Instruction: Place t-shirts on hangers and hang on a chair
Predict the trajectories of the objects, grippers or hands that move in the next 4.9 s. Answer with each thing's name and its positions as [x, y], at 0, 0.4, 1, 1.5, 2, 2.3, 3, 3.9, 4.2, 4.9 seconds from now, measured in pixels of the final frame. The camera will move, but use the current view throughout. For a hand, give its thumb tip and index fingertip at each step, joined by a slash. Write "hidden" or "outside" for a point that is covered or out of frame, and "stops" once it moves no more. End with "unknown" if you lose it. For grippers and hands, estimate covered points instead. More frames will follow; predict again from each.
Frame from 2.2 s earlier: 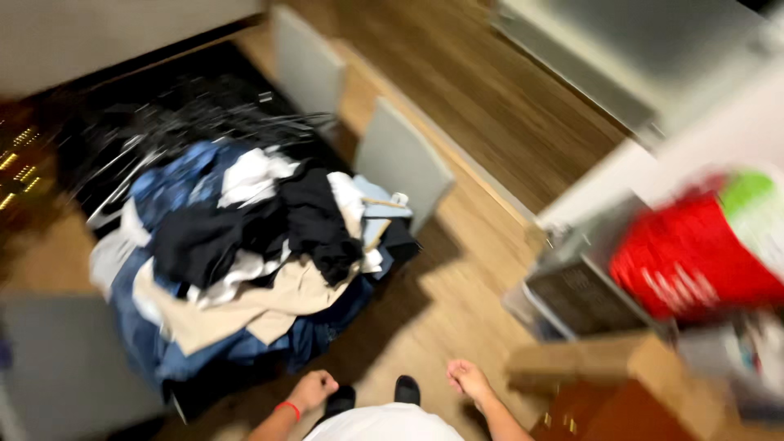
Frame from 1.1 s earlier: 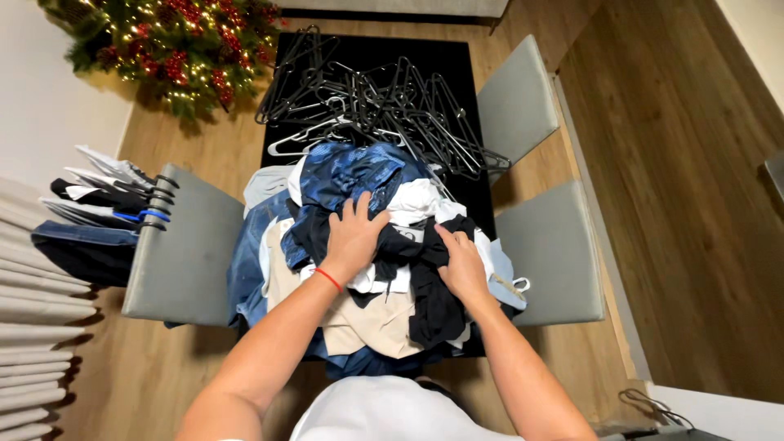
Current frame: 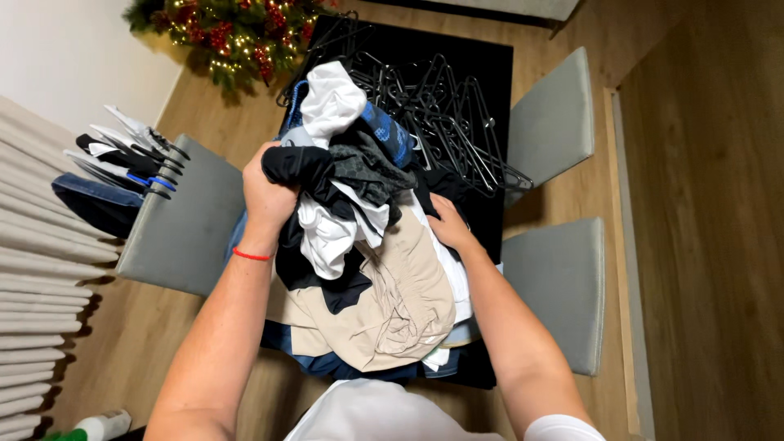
bundle of blue, black and white clothes: [341, 169] [344, 128] [404, 136] [400, 133] [394, 129] stops
black garment: [448, 206] [439, 194] [444, 187] [450, 191] stops
beige garment: [390, 300] [390, 300] [390, 300] [390, 300] [392, 283] [429, 242] [450, 210] [334, 231] [330, 223] [330, 223]
white t-shirt: [451, 272] [451, 272] [451, 272] [451, 272] [451, 272] [451, 272] [451, 272] [426, 258] [440, 230] [429, 222]
left hand: [291, 168]/[290, 148] [297, 125]/[291, 109] [389, 151]/[402, 138] [380, 175]/[387, 135] [377, 243]/[366, 189] [365, 255]/[360, 214] [360, 266]/[363, 204] [380, 291]/[374, 230] [379, 291]/[372, 228] [324, 168]/[326, 177]
right hand: [426, 214]/[422, 194] [440, 210]/[453, 179] [439, 208]/[431, 181] [430, 214]/[427, 200] [414, 209]/[405, 198] [464, 171]/[473, 153] [474, 159]/[480, 136] [434, 232]/[435, 236] [475, 199]/[475, 207] [504, 182]/[498, 189]

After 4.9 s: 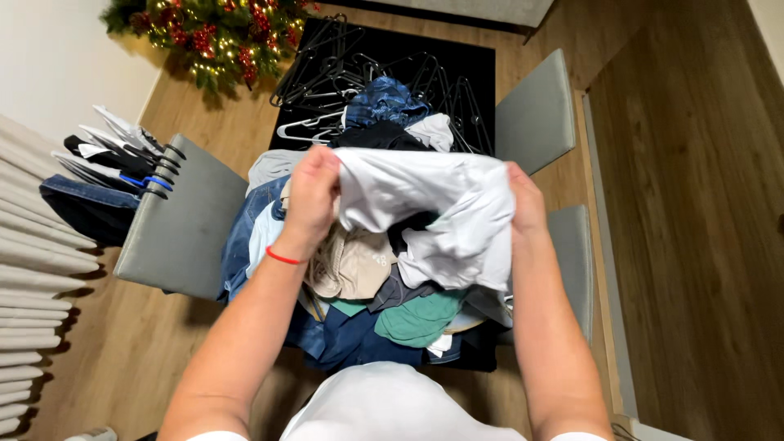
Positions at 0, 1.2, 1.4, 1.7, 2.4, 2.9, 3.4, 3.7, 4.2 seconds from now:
white t-shirt: [435, 208] [435, 231] [477, 232] [556, 271] [733, 343] [691, 296] [743, 352] [738, 344] [734, 355]
left hand: [336, 158]/[338, 166] [407, 230]/[407, 222] [418, 227]/[412, 220] [450, 297]/[450, 276] [760, 322]/[747, 317] outside outside [779, 331]/[775, 341] [746, 332]/[736, 311]
right hand: [503, 168]/[498, 175] [478, 199]/[484, 201] [589, 231]/[575, 235] [707, 317]/[696, 309] outside [728, 378]/[720, 375] outside outside/[783, 327] outside

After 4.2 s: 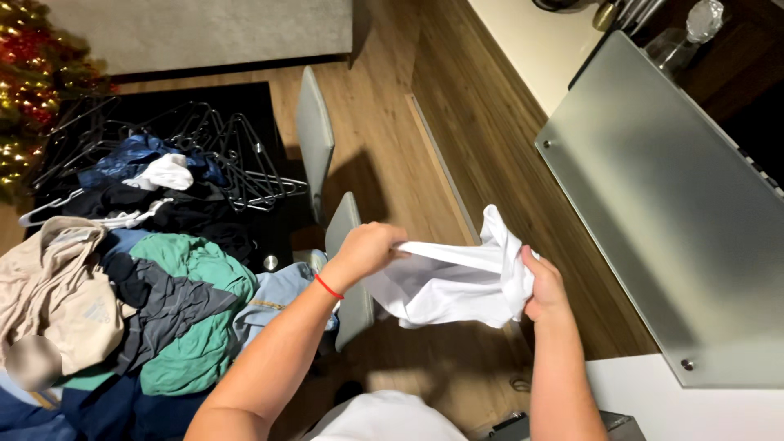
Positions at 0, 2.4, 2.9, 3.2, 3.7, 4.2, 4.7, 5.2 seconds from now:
white t-shirt: [456, 279] [408, 317] [416, 309] [425, 302] [419, 300] [413, 307] [430, 292] [423, 280]
left hand: [411, 258]/[404, 243] [457, 259]/[456, 258] [425, 251]/[423, 252] [420, 258]/[424, 257] [430, 263]/[425, 260] [419, 265]/[416, 259] [418, 274]/[413, 264] [417, 256]/[409, 253]

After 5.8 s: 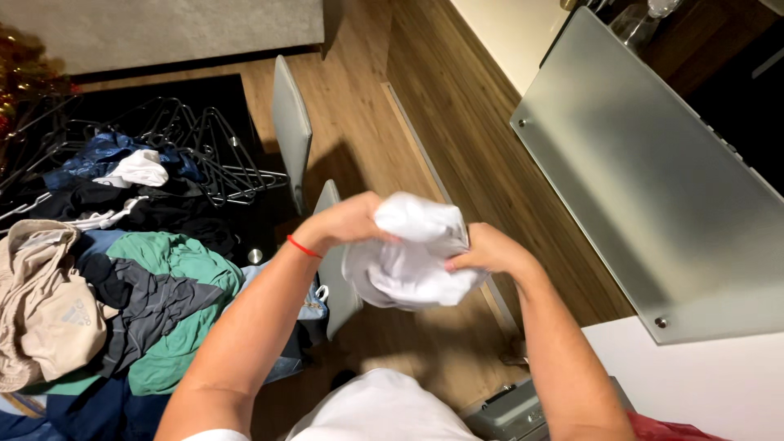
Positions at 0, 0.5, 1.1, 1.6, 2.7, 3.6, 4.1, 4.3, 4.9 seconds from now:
white t-shirt: [412, 252] [422, 260] [413, 256] [424, 272] [400, 279] [420, 245] [417, 218] [418, 229] [410, 233]
left hand: [405, 253]/[397, 244] [413, 232]/[412, 228] [400, 249]/[406, 239] [414, 234]/[411, 238] [417, 257]/[397, 200] [411, 206]/[404, 204] [397, 185]/[394, 173] [412, 207]/[403, 189] [402, 185]/[403, 177]
right hand: [449, 256]/[447, 238] [441, 255]/[444, 237] [431, 241]/[430, 216] [431, 239]/[435, 213] [438, 250]/[435, 243] [473, 234]/[461, 217] [485, 204]/[474, 174] [483, 194]/[480, 171] [465, 225]/[457, 210]

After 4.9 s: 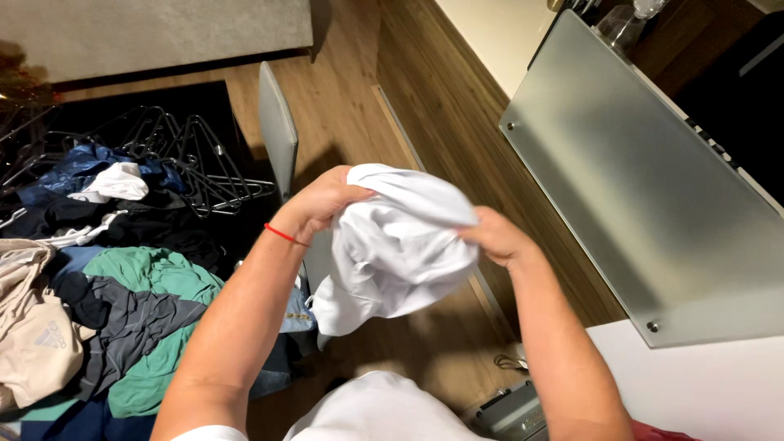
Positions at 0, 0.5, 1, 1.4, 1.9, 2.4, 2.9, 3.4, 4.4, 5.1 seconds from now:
white t-shirt: [396, 245] [415, 262] [408, 275] [393, 272] [427, 253] [424, 254] [411, 272] [410, 300] [454, 176] [405, 290]
left hand: [386, 196]/[386, 188] [431, 237]/[421, 220] [395, 182]/[397, 202] [380, 151]/[383, 169] [417, 242]/[414, 250] [407, 204]/[407, 207] [423, 206]/[406, 218] [444, 259]/[435, 251] [398, 251]/[398, 245] [404, 205]/[388, 217]
right hand: [451, 235]/[444, 219] [448, 227]/[443, 196] [441, 249]/[435, 241] [428, 268]/[420, 247] [472, 187]/[454, 187] [480, 211]/[478, 196] [475, 243]/[484, 241] [492, 219]/[488, 233] [490, 296]/[495, 269] [471, 224]/[471, 227]

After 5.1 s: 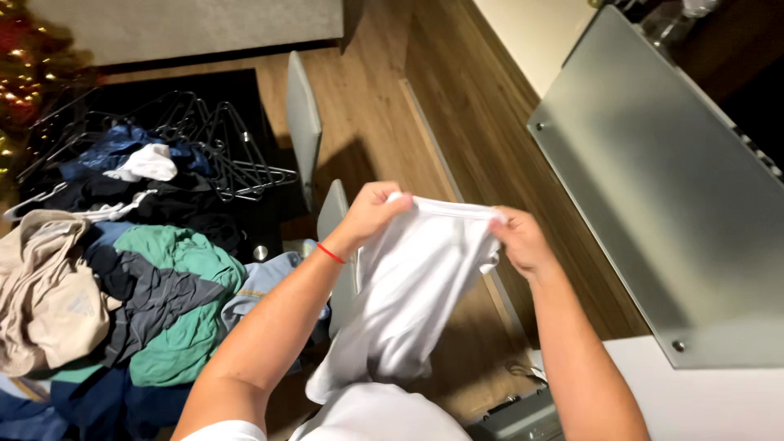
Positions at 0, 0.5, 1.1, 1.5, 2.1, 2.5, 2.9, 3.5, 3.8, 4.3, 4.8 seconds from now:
white t-shirt: [410, 288] [433, 235] [413, 150] [391, 101] [326, 66] [292, 63] [285, 67] [297, 66] [301, 61] [315, 33] [350, 6]
black plastic hanger: hidden hidden [239, 162] [239, 162] [239, 162] [239, 162] [242, 152] [232, 96] [234, 67] [234, 38] outside
left hand: [415, 202]/[399, 213] [402, 193]/[387, 188] [378, 141]/[369, 134] [338, 130]/[329, 124] [255, 149]/[244, 154] [240, 164]/[232, 168] [231, 152]/[234, 158] [233, 112]/[238, 107] [231, 87]/[236, 83] [216, 17]/[226, 17] outside
right hand: [483, 226]/[483, 229] [475, 199]/[478, 198] [435, 106]/[438, 106] [385, 80]/[384, 81] [316, 39]/[316, 39] [279, 43]/[281, 44] [269, 49]/[272, 52] [293, 45]/[294, 48] [305, 42]/[307, 45] [321, 20]/[322, 23] outside

